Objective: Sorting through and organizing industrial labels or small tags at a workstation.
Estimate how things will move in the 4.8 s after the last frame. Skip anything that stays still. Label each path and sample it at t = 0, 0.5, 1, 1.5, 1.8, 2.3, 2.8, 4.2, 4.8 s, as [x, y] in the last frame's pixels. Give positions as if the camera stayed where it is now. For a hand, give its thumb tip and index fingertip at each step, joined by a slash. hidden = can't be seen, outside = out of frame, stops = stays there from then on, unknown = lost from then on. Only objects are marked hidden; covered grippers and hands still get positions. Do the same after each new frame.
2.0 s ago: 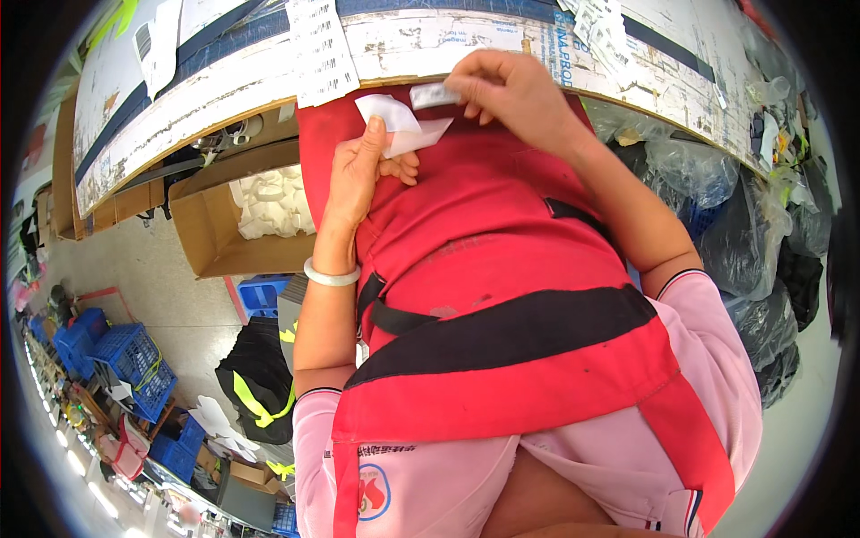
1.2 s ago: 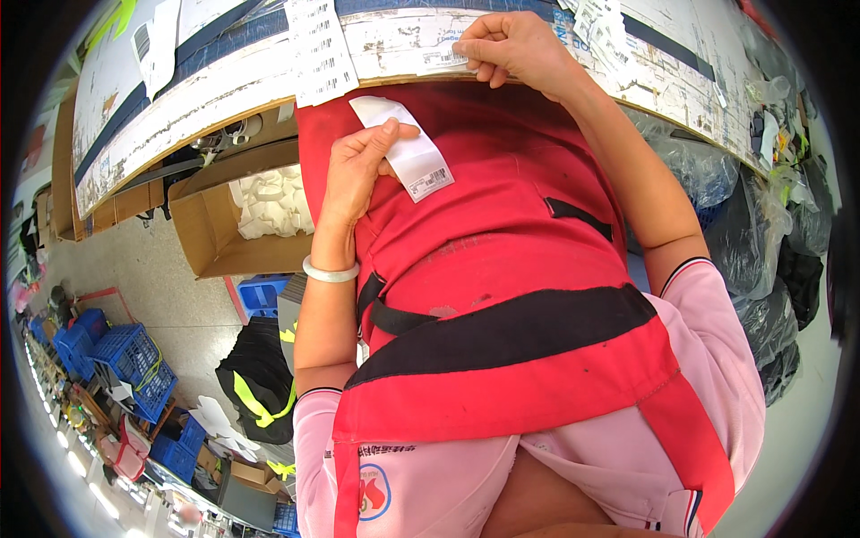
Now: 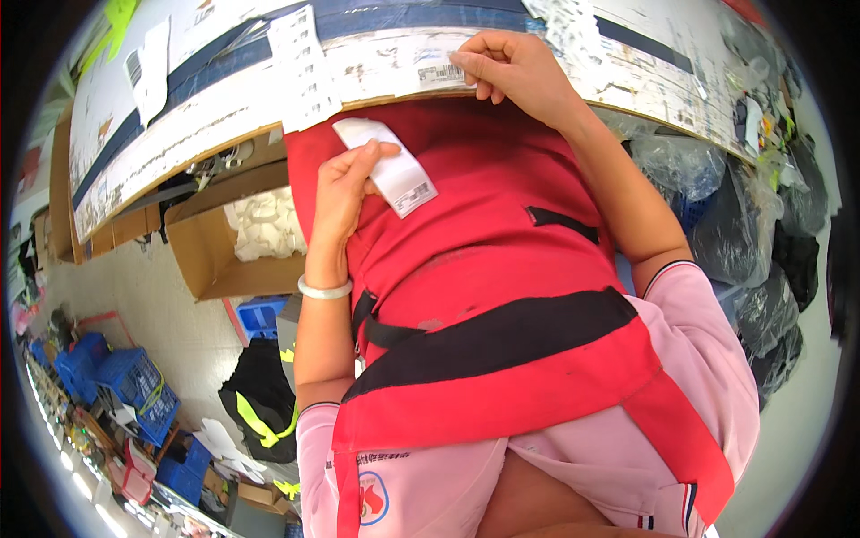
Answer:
white label backing strip: [388, 167] [383, 165] [368, 142] [374, 143] [387, 145] [382, 158] stops
small barcode label: [439, 74] [586, 46] hidden hidden hidden hidden hidden hidden hidden
small barcode label: [413, 199] [411, 198] [388, 149] [390, 157] [405, 123] [417, 78] [419, 75] [414, 78] [577, 54]
left hand: [372, 145]/[395, 152] [395, 173]/[395, 150] [376, 155]/[389, 148] [392, 163]/[398, 163] [373, 150]/[396, 166] [363, 141]/[395, 160] [366, 142]/[395, 161] [368, 142]/[393, 159] [361, 144]/[386, 157]
right hand: [458, 63]/[460, 69] [578, 54]/[601, 45] [404, 155]/[409, 162] [417, 142]/[417, 140] [427, 110]/[428, 108] [432, 65]/[438, 71] [433, 64]/[441, 70] [430, 65]/[438, 72] [584, 52]/[587, 54]

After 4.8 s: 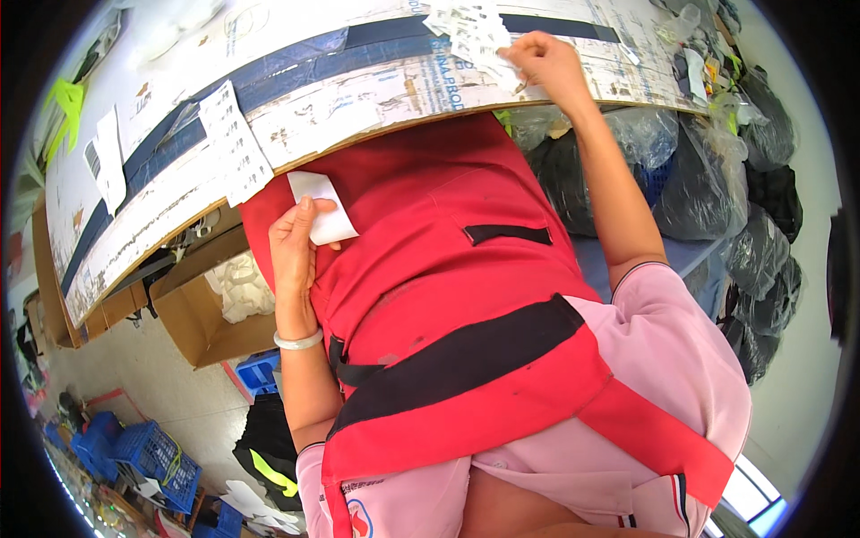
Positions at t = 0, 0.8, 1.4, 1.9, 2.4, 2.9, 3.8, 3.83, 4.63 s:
white label backing strip: [322, 210] [323, 209] [220, 279] hidden hidden hidden hidden hidden hidden
left hand: [305, 199]/[331, 205] [303, 195]/[327, 203] [224, 281]/[228, 268] [244, 257]/[237, 245] [331, 156]/[319, 108] [330, 154]/[322, 112] [300, 158]/[306, 145] [300, 159]/[305, 146] [256, 237]/[265, 227]
right hand: [500, 54]/[505, 55] [492, 55]/[489, 41] [479, 53]/[472, 39] [378, 128]/[363, 88] [373, 134]/[362, 103] [372, 133]/[362, 98] [398, 116]/[386, 113] [397, 116]/[385, 113] [258, 190]/[251, 182]

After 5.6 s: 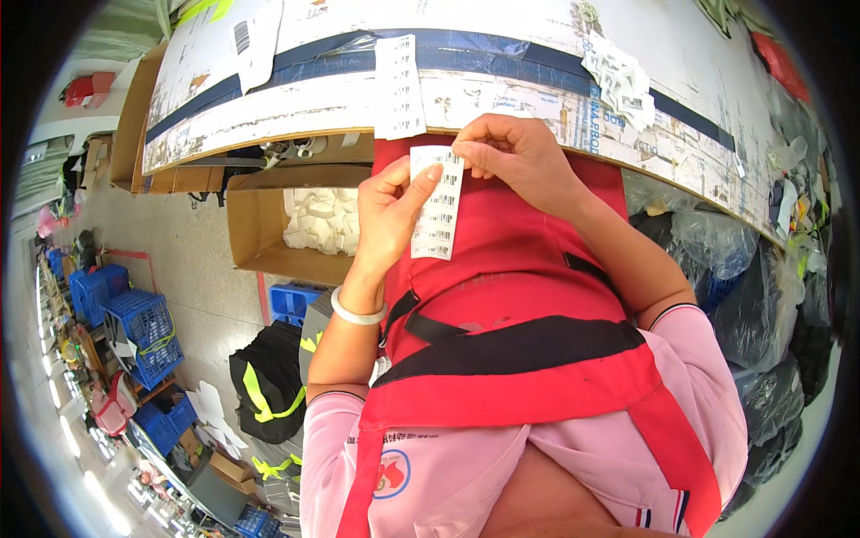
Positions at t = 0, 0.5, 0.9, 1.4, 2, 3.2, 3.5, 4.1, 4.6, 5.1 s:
white strip of barcode labels: [435, 204] [443, 209] [445, 201] [461, 208] [446, 202] hidden hidden [444, 202] [467, 198] [471, 201]
small barcode label: [438, 157] [444, 162] [449, 163] [480, 156] [500, 119] [495, 119] [494, 118] [627, 107] hidden hidden
small barcode label: [441, 179] [446, 187] [452, 185] [477, 182] [457, 170] hidden hidden [448, 169] [476, 165] [466, 164]
small barcode label: [437, 199] [441, 208] [445, 205] [468, 201] [451, 188] hidden hidden [444, 186] [469, 185] [467, 181]
small barcode label: [435, 218] [439, 228] [441, 223] [458, 218] [445, 207] hidden hidden [440, 206] [462, 205] [470, 201]
small barcode label: [433, 235] [436, 246] [438, 239] [450, 235] [440, 227] hidden hidden [437, 226] [455, 225] [472, 222]
left hand: [437, 168]/[444, 166] [457, 164]/[458, 161] [462, 166]/[457, 160] [472, 179]/[480, 177] [445, 166]/[455, 165] unknown
right hand: [466, 152]/[458, 153] [480, 157]/[470, 162] [483, 160]/[476, 166] [501, 146]/[498, 152] [515, 113]/[519, 121] [508, 113]/[513, 119] [505, 113]/[510, 119] [637, 108]/[636, 114] [542, 143]/[538, 137] [484, 166]/[489, 160]

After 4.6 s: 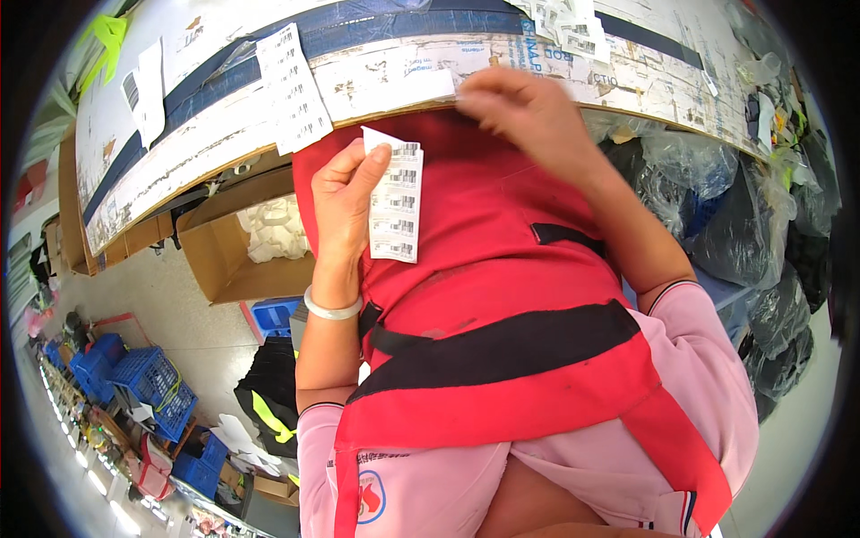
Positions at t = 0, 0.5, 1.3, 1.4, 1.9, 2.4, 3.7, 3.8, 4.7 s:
small barcode label: [400, 151] [387, 153] [415, 86] [412, 84] [408, 87] [407, 89] hidden hidden hidden
small barcode label: [398, 176] [395, 171] [377, 177] [377, 177] [377, 178] [376, 176] [385, 170] [381, 167] [413, 83]
small barcode label: [394, 226] [413, 216] [386, 224] [386, 224] [385, 223] [385, 222] [403, 217] [411, 215] [402, 209]
left hand: [384, 151]/[392, 148] [360, 138]/[376, 146] [354, 142]/[373, 148] [354, 141]/[374, 149] [355, 141]/[376, 151] [355, 142]/[372, 151] [350, 143]/[363, 120] [388, 168]/[391, 144] [371, 146]/[393, 154]
right hand: [472, 104]/[466, 97] [408, 152]/[412, 143] [428, 76]/[435, 80] [425, 75]/[432, 78] [418, 77]/[431, 81] [414, 78]/[425, 84] [411, 180]/[415, 181] [413, 174]/[413, 176] [427, 73]/[432, 78]

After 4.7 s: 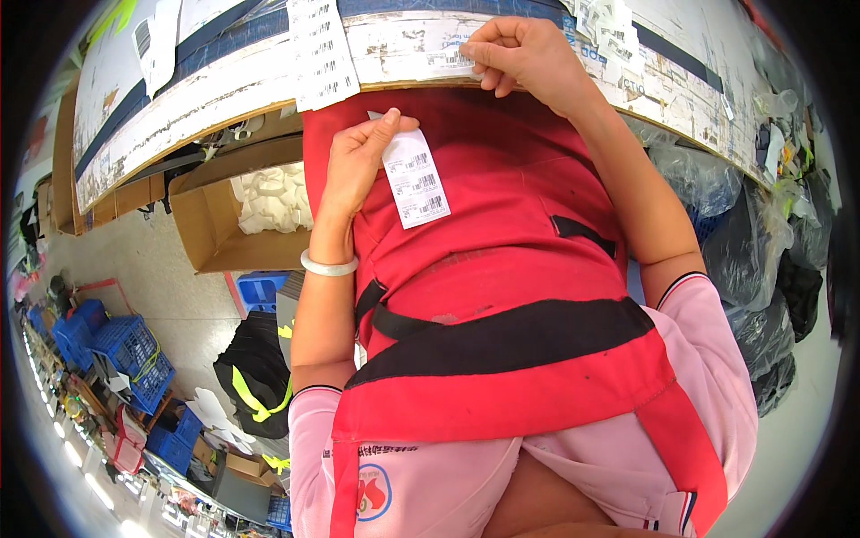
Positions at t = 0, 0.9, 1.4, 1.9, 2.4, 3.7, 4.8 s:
white strip of barcode labels: [413, 174] [411, 172] [410, 172] [408, 178] [433, 166] [417, 174] [416, 172]
small barcode label: [449, 56] [443, 60] [442, 60] [582, 37] hidden hidden hidden
small barcode label: [410, 161] [408, 161] [407, 161] [399, 165] [427, 152] [446, 57] [440, 61]
small barcode label: [417, 184] [415, 184] [414, 182] [412, 188] [441, 177] [423, 185] [421, 182]
left hand: [394, 115]/[413, 127] [399, 120]/[412, 125] [398, 119]/[412, 124] [386, 144]/[398, 121] [417, 135]/[423, 116] [396, 116]/[418, 138] [400, 118]/[418, 136]
right hand: [466, 49]/[468, 54] [457, 48]/[465, 54] [453, 50]/[462, 56] [600, 41]/[599, 43] [520, 103]/[521, 102] [467, 50]/[469, 54] [462, 51]/[466, 59]

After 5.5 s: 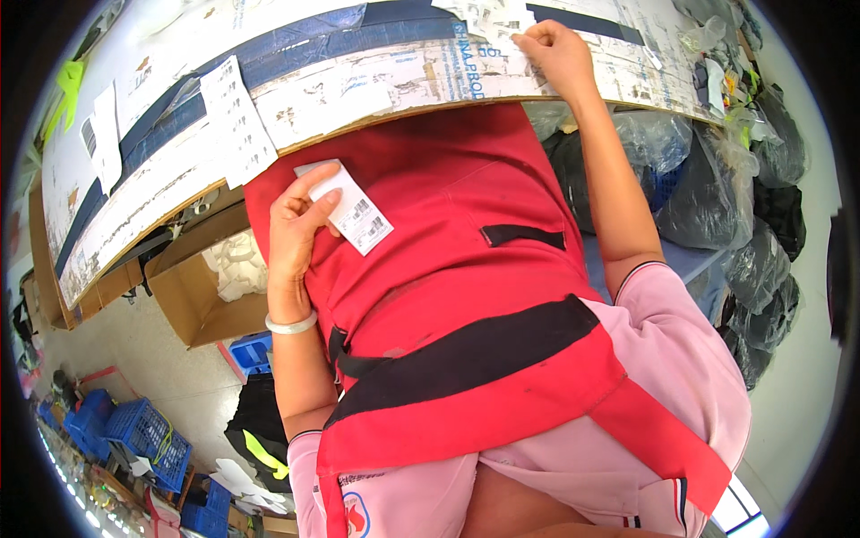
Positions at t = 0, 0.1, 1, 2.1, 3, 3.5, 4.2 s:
small barcode label: [355, 213] [354, 213] [355, 211] [338, 195] [348, 106] [345, 109] [509, 41]
left hand: [332, 191]/[336, 171] [338, 195]/[337, 170] [339, 193]/[340, 172] [354, 199]/[357, 197] [319, 178]/[348, 191] [320, 180]/[347, 190] [344, 201]/[355, 187]
right hand: [512, 39]/[523, 38] [516, 37]/[535, 29] [399, 77]/[386, 77] [365, 179]/[361, 175] [358, 94]/[366, 97] [360, 94]/[367, 100] [522, 36]/[526, 38]

